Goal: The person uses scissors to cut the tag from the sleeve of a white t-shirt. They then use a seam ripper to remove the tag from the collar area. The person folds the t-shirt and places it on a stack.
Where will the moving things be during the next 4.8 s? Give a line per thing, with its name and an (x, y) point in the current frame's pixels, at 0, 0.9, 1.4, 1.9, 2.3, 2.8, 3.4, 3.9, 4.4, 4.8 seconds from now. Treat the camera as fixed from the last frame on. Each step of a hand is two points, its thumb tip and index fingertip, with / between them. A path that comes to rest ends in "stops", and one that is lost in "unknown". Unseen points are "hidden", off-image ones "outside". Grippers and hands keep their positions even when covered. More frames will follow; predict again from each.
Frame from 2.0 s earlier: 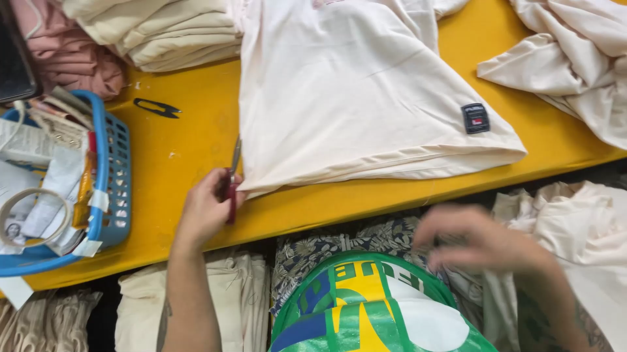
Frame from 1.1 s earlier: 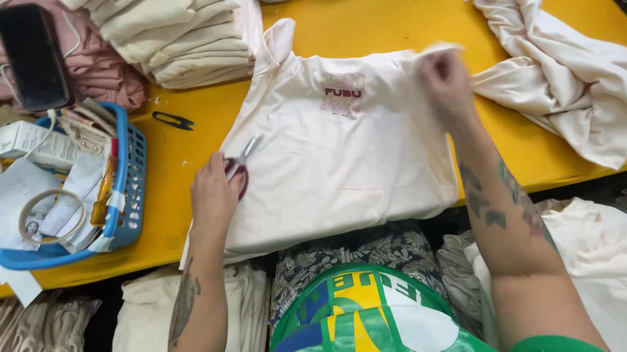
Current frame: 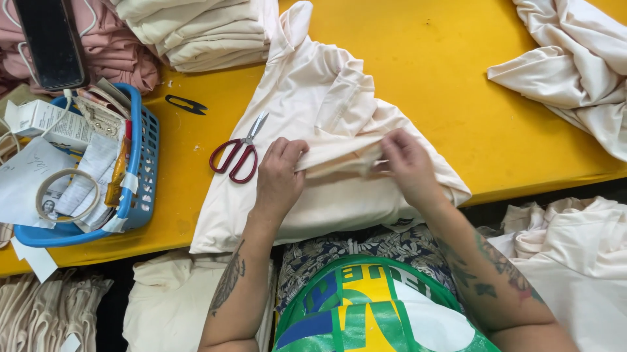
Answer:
white FUBU t-shirt: (323, 152) (314, 150) (314, 153) (314, 154) (315, 150) (315, 150) (315, 149) (315, 149) (317, 151) (350, 139)
red-handled scissors: (242, 148) (242, 148) (243, 151) (278, 174) (315, 173) (320, 171) (322, 169) (320, 170) (225, 156) (212, 160)
left hand: (302, 156)/(304, 152) (298, 131)/(295, 123) (243, 165)/(229, 151) (287, 188)/(282, 172) (307, 196)/(305, 169) (309, 191)/(309, 172) (312, 190)/(312, 168) (308, 191)/(307, 175) (228, 171)/(212, 162) (291, 65)/(282, 41)
right hand: (385, 143)/(380, 144) (399, 116)/(400, 92) (369, 150)/(411, 120) (356, 149)/(389, 113) (356, 151)/(387, 116) (355, 150)/(383, 115) (363, 144)/(389, 113) (358, 148)/(386, 116) (448, 123)/(465, 103) (410, 102)/(426, 90)

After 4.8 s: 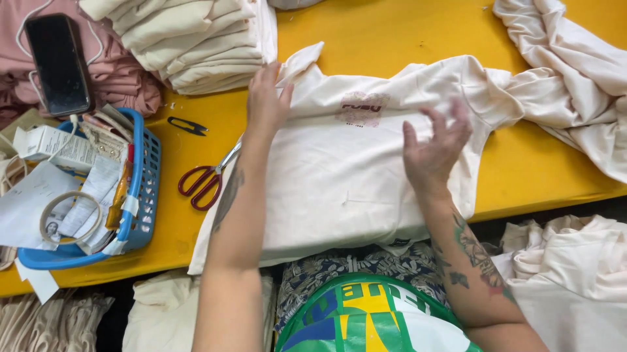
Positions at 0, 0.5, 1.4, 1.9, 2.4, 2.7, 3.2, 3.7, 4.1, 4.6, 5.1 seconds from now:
white FUBU t-shirt: (348, 156) (373, 169) (367, 161) (372, 164) (377, 160) stops
red-handled scissors: (211, 177) (211, 177) (211, 177) (211, 177) (211, 177) (211, 177) (211, 177) (211, 177) (223, 186) (278, 189) (280, 186)
left hand: (289, 85)/(280, 63) (343, 154)/(340, 150) (301, 129)/(299, 121) (321, 139)/(325, 131) (293, 149)/(291, 140) (287, 159)/(284, 150) (292, 169)/(289, 159) (205, 199)/(198, 180) (249, 204)/(231, 189) (273, 210)/(268, 179) (276, 203)/(272, 176)
right hand: (405, 122)/(420, 110) (346, 166)/(369, 155) (366, 129)/(353, 132) (384, 117)/(371, 108) (345, 143)/(332, 146) (336, 136)/(329, 139) (339, 126)/(336, 125) (307, 169)/(331, 119) (309, 165)/(332, 115) (315, 162)/(334, 119) (319, 158)/(336, 121)

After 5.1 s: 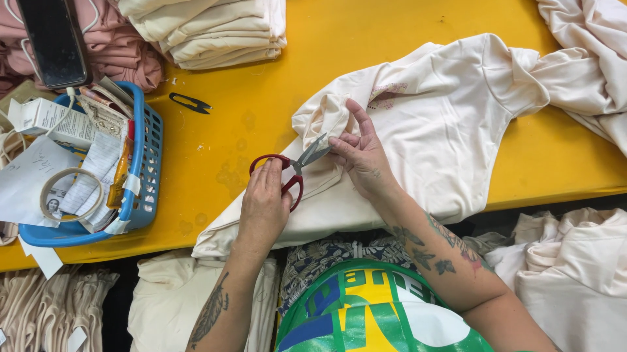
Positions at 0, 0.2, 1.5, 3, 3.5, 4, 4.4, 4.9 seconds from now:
white FUBU t-shirt: (397, 145) (398, 146) (396, 146) (383, 180) (382, 30) (360, 153) (362, 159) (359, 160)
red-handled scissors: (290, 170) (289, 170) (276, 164) (203, 159) stops
left hand: (285, 188)/(282, 159) (283, 188)/(280, 159) (273, 189)/(266, 165) (146, 84)/(147, 69) (153, 99)/(147, 67) (377, 140)/(382, 125) (445, 122)/(441, 93) (310, 101)/(315, 84)

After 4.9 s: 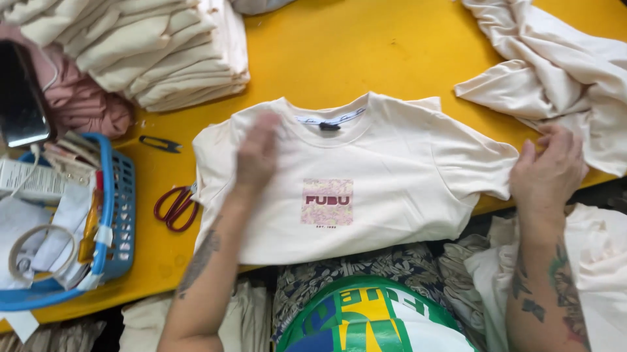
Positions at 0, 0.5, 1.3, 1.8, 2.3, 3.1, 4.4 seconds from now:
black thread snips: (161, 144) (161, 144) (161, 144) (161, 144) (161, 144) (162, 164) (349, 125)
left hand: (275, 137)/(278, 121) (196, 133)/(195, 141) (352, 119)/(355, 114) (351, 112)/(351, 110) (259, 112)/(265, 107) (167, 167)/(148, 163) (341, 125)/(350, 121)
right hand: (519, 145)/(531, 131) (246, 190)/(251, 149) (379, 108)/(381, 105) (376, 108)/(369, 93) (366, 128)/(357, 120) (364, 118)/(367, 122) (361, 115)/(360, 120)

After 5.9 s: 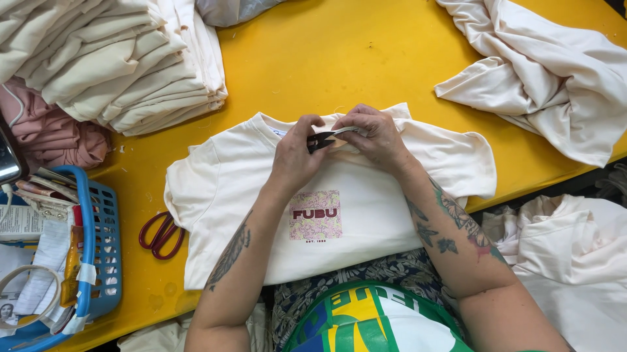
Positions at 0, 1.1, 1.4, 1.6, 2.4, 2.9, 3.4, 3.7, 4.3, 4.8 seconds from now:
black thread snips: (320, 140) (329, 135) (325, 133) (324, 134) (330, 135) (332, 135) (329, 135) (329, 135) (329, 131) (328, 106)
left hand: (331, 139)/(325, 125) (324, 139)/(331, 123) (319, 136)/(326, 121) (319, 139)/(325, 123) (322, 140)/(330, 123) (325, 139)/(332, 122) (322, 140)/(328, 123) (323, 140)/(329, 124) (336, 130)/(339, 119) (336, 107)/(339, 109)
right hand: (339, 133)/(334, 127) (337, 132)/(335, 128) (337, 131)/(334, 127) (337, 131)/(334, 127) (336, 132)/(334, 127) (335, 133)/(334, 129) (337, 130)/(334, 126) (337, 131)/(333, 126) (338, 134)/(346, 110) (335, 131)/(340, 122)

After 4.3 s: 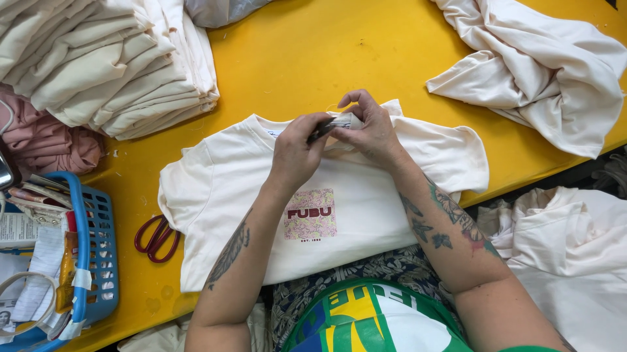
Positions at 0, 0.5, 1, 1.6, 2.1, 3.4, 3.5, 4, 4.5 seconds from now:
black thread snips: (320, 130) (315, 105) (320, 92) (322, 103) (311, 133) (310, 137) (322, 141) (291, 103) (322, 129)
left hand: (329, 128)/(331, 117) (328, 105)/(331, 108) (327, 95)/(328, 100) (326, 102)/(327, 102) (314, 139)/(309, 124) (330, 142)/(320, 126) (335, 137)/(328, 127) (302, 106)/(296, 86) (324, 135)/(319, 124)
right hand: (332, 133)/(339, 108) (328, 129)/(333, 120) (347, 110)/(350, 109) (343, 110)/(335, 116) (339, 120)/(329, 123) (335, 129)/(325, 128) (335, 129)/(325, 129) (344, 108)/(335, 117) (343, 115)/(335, 122)

